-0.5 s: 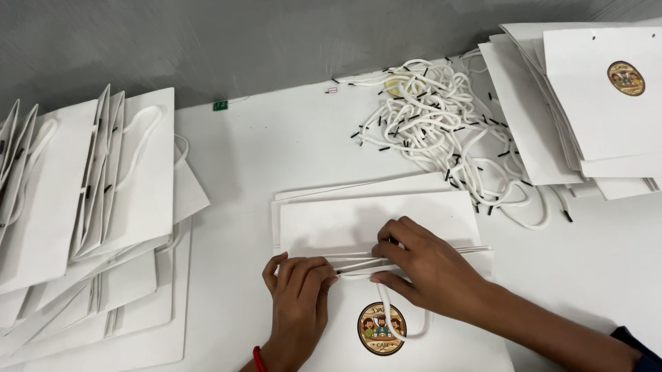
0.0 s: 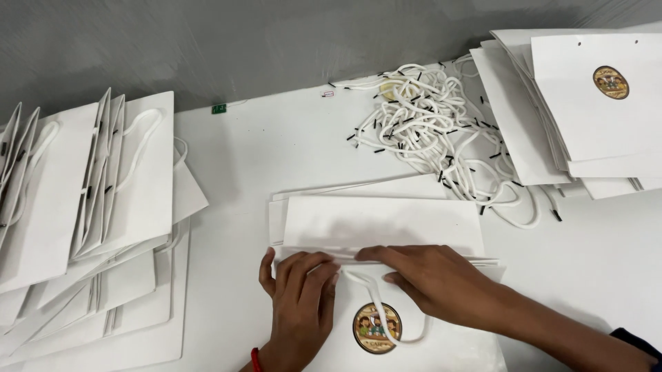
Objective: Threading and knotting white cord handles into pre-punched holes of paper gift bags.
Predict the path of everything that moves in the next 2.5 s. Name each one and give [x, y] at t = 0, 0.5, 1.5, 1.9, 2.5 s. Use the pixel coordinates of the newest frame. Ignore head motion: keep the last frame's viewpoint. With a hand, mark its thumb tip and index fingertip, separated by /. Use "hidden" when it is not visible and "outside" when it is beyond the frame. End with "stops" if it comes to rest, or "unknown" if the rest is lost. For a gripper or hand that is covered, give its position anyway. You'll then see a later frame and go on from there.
white paper gift bag with round logo and cord handle: [393, 318] [344, 229] [375, 213] [372, 218] [367, 220]
left hand: [333, 277]/[334, 267] [445, 366]/[442, 354] [378, 261]/[387, 250] [401, 233]/[380, 233] [406, 235]/[380, 237]
right hand: [386, 283]/[361, 252] [426, 269]/[401, 227] [497, 230]/[477, 217] [488, 204]/[470, 195] [495, 215]/[488, 209]

